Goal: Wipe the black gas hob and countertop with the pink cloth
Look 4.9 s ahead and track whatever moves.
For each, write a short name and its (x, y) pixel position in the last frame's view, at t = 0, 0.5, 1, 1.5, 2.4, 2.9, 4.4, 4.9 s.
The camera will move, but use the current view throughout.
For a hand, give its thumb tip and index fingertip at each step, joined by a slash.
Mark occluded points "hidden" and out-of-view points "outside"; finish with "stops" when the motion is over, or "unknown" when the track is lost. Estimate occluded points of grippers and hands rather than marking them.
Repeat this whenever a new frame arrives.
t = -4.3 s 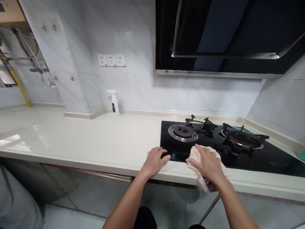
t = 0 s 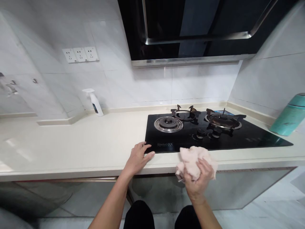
pink cloth: (195, 163) (207, 162) (219, 161) (189, 166) (198, 164) (181, 161) (177, 161) (181, 159)
left hand: (152, 153)/(151, 147) (152, 153)/(151, 147) (154, 153)/(152, 147) (153, 154)/(152, 148) (155, 154)/(153, 147) (155, 153)/(153, 147) (148, 148)/(150, 144) (150, 149)/(151, 144)

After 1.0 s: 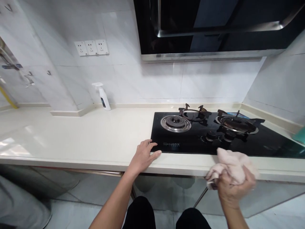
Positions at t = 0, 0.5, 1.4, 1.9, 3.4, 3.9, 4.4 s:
pink cloth: (231, 167) (196, 168) (207, 167) (188, 162) (183, 162) (188, 160) (172, 147)
left hand: (160, 151)/(158, 145) (159, 152)/(158, 146) (161, 152)/(159, 146) (161, 152)/(159, 145) (154, 145)/(156, 142) (157, 147)/(157, 141) (156, 145)/(153, 137)
right hand: (220, 170)/(242, 164) (186, 178)/(194, 169) (197, 161)/(200, 153) (179, 151)/(177, 147) (180, 164)/(178, 155) (178, 146)/(178, 142) (162, 135)/(164, 132)

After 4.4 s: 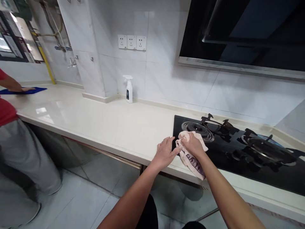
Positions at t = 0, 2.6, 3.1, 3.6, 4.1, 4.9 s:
pink cloth: (192, 153) (187, 164) (217, 177) (254, 191) (213, 180) (210, 177)
left hand: (180, 147)/(175, 138) (174, 146)/(174, 144) (175, 146)/(175, 144) (180, 148)/(179, 148) (179, 145)/(176, 149) (176, 142)/(174, 150)
right hand: (183, 139)/(185, 136) (181, 165)/(179, 159) unknown

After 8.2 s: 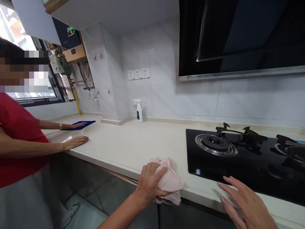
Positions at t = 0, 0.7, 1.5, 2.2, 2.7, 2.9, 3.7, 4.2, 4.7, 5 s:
pink cloth: (165, 181) (144, 173) (183, 189) (152, 178) (186, 187) (175, 186) (205, 201) (148, 179) (170, 185) (206, 201)
left hand: (170, 192)/(167, 169) (144, 181)/(146, 164) (183, 201)/(184, 178) (155, 175)/(154, 165) (188, 189)/(188, 176) (177, 192)/(176, 174) (215, 203)/(204, 183) (144, 181)/(146, 164) (176, 187)/(170, 174) (219, 205)/(209, 183)
right hand: (226, 206)/(220, 189) (203, 189)/(199, 171) (207, 178)/(201, 170) (200, 173)/(197, 168) (204, 172)/(197, 167) (204, 175)/(198, 168) (213, 172)/(199, 166) (210, 173)/(199, 168) (208, 170)/(199, 169) (211, 170)/(199, 168)

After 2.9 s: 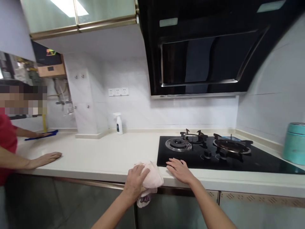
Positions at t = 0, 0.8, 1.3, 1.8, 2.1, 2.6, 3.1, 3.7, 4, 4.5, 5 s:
pink cloth: (148, 181) (169, 186) (125, 182) (144, 180) (170, 186) (133, 181) (168, 185) (160, 184) (168, 186) (251, 189) (173, 182)
left hand: (150, 187)/(149, 171) (175, 186)/(168, 173) (122, 184)/(124, 168) (148, 181)/(144, 172) (177, 186)/(172, 172) (135, 183)/(133, 167) (177, 190)/(169, 172) (140, 163)/(143, 159) (146, 164)/(145, 162) (150, 165)/(146, 162) (150, 165)/(146, 163)
right hand: (168, 166)/(166, 164) (175, 164)/(167, 163) (173, 166)/(167, 165) (171, 162)/(166, 165) (173, 163)/(167, 164) (172, 163)/(167, 165) (172, 163)/(168, 163) (157, 186)/(156, 168) (170, 188)/(166, 175) (251, 191)/(253, 180) (167, 189)/(164, 178)

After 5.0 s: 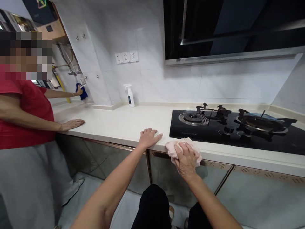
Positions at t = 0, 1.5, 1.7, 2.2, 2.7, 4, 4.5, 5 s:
pink cloth: (183, 151) (196, 169) (173, 166) (183, 165) (219, 168) hidden hidden (239, 172)
left hand: (161, 135)/(157, 133) (161, 135)/(157, 133) (161, 135)/(157, 133) (159, 133)/(157, 132) (219, 158)/(234, 153) (222, 152)/(241, 153) (222, 153)/(240, 153) (223, 154)/(242, 154)
right hand: (176, 156)/(174, 147) (189, 171)/(187, 160) (167, 167)/(162, 157) (180, 168)/(177, 160) (216, 168)/(220, 160) unknown

